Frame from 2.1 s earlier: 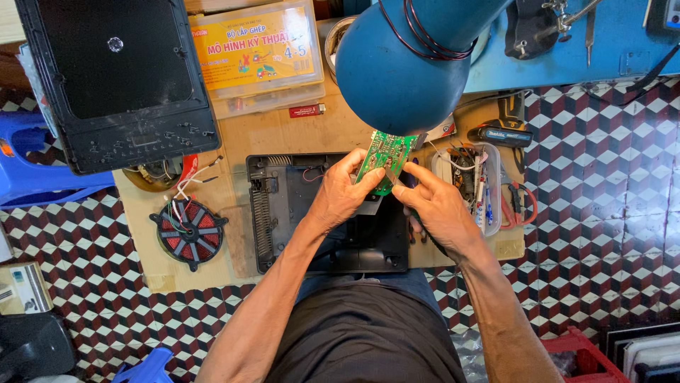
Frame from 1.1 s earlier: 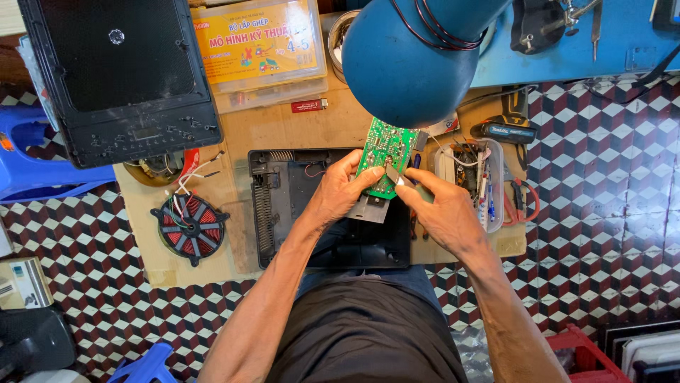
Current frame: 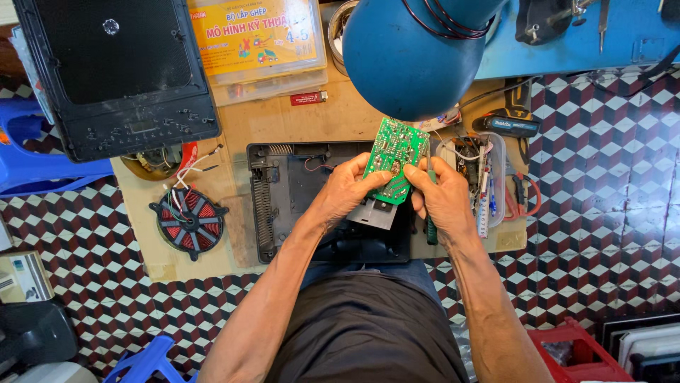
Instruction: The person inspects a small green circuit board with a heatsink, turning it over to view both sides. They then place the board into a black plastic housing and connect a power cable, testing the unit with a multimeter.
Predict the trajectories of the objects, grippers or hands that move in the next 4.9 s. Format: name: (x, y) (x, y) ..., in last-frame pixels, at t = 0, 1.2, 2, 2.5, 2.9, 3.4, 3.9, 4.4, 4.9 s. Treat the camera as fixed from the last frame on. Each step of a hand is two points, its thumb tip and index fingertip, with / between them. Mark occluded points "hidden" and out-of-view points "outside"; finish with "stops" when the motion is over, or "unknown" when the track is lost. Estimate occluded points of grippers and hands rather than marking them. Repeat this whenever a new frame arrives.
green circuit board with heatsink: (390, 171) (390, 173) (389, 170) (404, 164) (404, 165) (410, 168) stops
green-handled utility knife: (431, 204) (429, 200) (430, 197) (421, 221) (437, 210) (443, 206) stops
left hand: (389, 174)/(394, 166) (389, 174)/(397, 168) (390, 177)/(392, 171) (390, 185)/(391, 158) (405, 197)/(406, 160) (410, 208)/(371, 142) (410, 209)/(374, 148) stops
right hand: (408, 168)/(409, 174) (408, 166)/(408, 173) (406, 166)/(413, 162) (422, 169)/(406, 161) (441, 162)/(426, 167) (449, 163)/(431, 167) (451, 163)/(428, 170) (452, 162)/(427, 165) (450, 160)/(425, 166)

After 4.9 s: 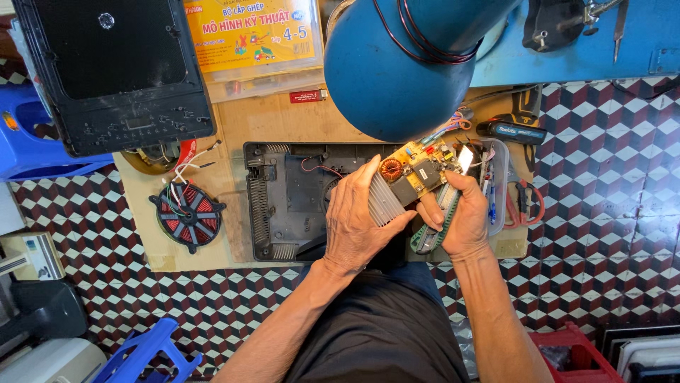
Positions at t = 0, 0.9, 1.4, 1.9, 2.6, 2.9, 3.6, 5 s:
green circuit board with heatsink: (410, 178) (409, 177) (407, 175) (412, 175) (397, 178) (392, 178) (394, 182) (397, 187)
left hand: (410, 217)/(375, 157) (410, 215)/(374, 158) (406, 215)/(372, 157) (408, 216)/(391, 159) (379, 187)/(399, 174) (375, 182)/(392, 166) (392, 184)/(401, 171) (384, 180)/(400, 178)
right hand: (454, 170)/(427, 175) (453, 169)/(425, 176) (449, 168)/(424, 176) (444, 169)/(423, 179) (422, 170)/(419, 165) (416, 173)/(415, 166) (415, 181)/(415, 175) (412, 185)/(417, 174)

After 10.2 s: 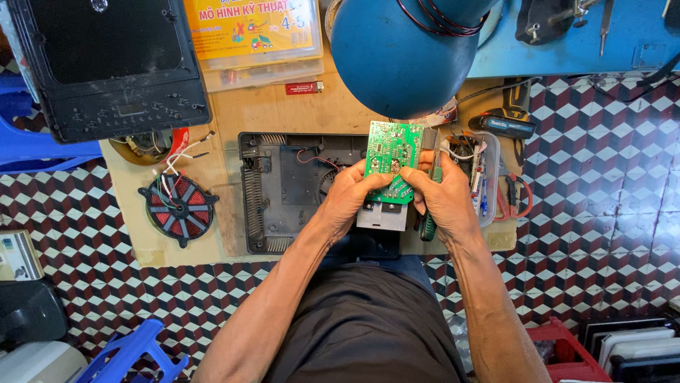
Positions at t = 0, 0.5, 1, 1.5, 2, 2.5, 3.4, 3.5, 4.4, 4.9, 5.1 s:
green-handled utility knife: (432, 198) (434, 198) (433, 199) (434, 199) (434, 200) (432, 200) (430, 201) (429, 202) (429, 201) (426, 219) (417, 219)
left hand: (386, 176)/(396, 170) (387, 177)/(396, 169) (384, 180)/(394, 169) (383, 186)/(394, 169) (386, 181)/(395, 168) (384, 186)/(395, 169) (388, 181)/(394, 171) (388, 181)/(394, 171) (388, 180)/(390, 168) (384, 190)/(385, 139) (383, 195)/(389, 145)
right hand: (405, 170)/(408, 159) (406, 172)/(410, 162) (407, 173)/(410, 160) (407, 174)/(411, 163) (406, 175)/(410, 163) (406, 175)/(410, 164) (404, 177)/(407, 166) (403, 177)/(406, 166) (403, 174)/(406, 162) (419, 179)/(414, 182) (409, 169)/(405, 173)

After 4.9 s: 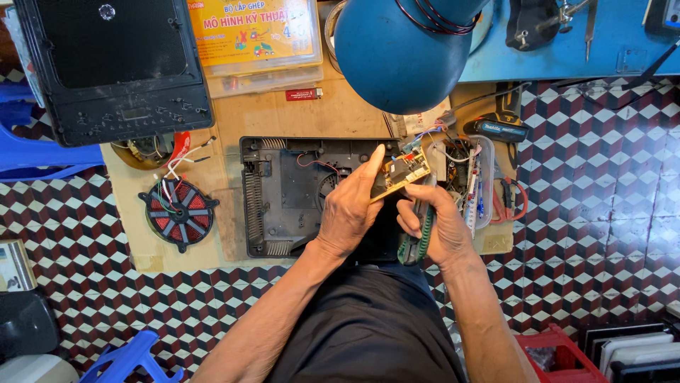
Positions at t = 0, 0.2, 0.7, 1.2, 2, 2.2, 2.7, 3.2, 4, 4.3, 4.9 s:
green-handled utility knife: (422, 224) (414, 225) (421, 223) (425, 217) (428, 209) (429, 210) (431, 210) (432, 210) (427, 210) (428, 210) (426, 216)
left hand: (380, 197)/(380, 147) (380, 201)/(385, 153) (385, 203)/(359, 149) (383, 171)/(380, 152) (384, 169)/(382, 148) (383, 168)/(383, 147) (378, 164)/(381, 150) (378, 162)/(382, 151) (383, 159)/(381, 150) (385, 160)/(381, 154) (387, 202)/(387, 145)
right hand: (415, 186)/(410, 188) (405, 176)/(401, 180) (412, 181)/(413, 182) (412, 183)/(412, 185) (416, 185)/(421, 183) (417, 185)/(423, 187) (424, 181)/(422, 180) (428, 178)/(420, 176) (417, 179)/(415, 182) (419, 177)/(417, 177) (412, 172)/(407, 167)

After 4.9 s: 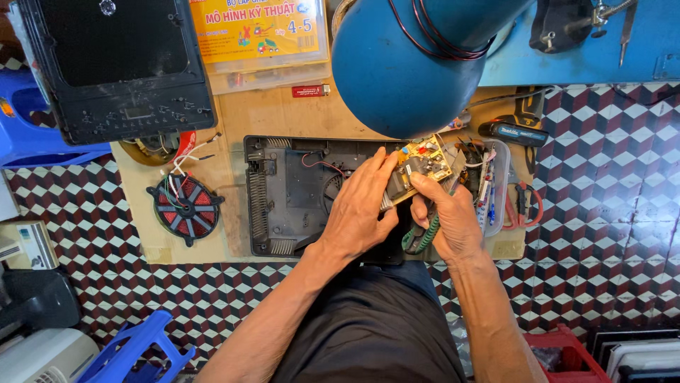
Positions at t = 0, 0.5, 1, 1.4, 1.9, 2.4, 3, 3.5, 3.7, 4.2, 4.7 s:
green circuit board with heatsink: (409, 173) (388, 180) (386, 183) (379, 185) (359, 179) (345, 156) (355, 180) (367, 186) (365, 181) (349, 201) (349, 213)
green-handled utility knife: (431, 224) (433, 210) (430, 208) (427, 220) (427, 193) (427, 193) (427, 193) (427, 193) (427, 193) (427, 193) hidden
left hand: (391, 208)/(393, 150) (376, 198)/(392, 181) (372, 200)/(391, 180) (378, 192)/(387, 181) (357, 184)/(363, 173) (339, 160)/(345, 150) (352, 184)/(354, 172) (364, 191)/(368, 183) (362, 190)/(363, 177) (326, 210)/(341, 195) (323, 200)/(333, 177)
right hand: (419, 179)/(414, 173) (407, 180)/(405, 177) (400, 182)/(403, 181) (405, 192)/(406, 191) (454, 209)/(460, 198) (473, 212)/(486, 193) (405, 232)/(420, 211) (425, 272)/(438, 253) (423, 275)/(434, 258) (422, 220)/(417, 211) (359, 257)/(374, 203)

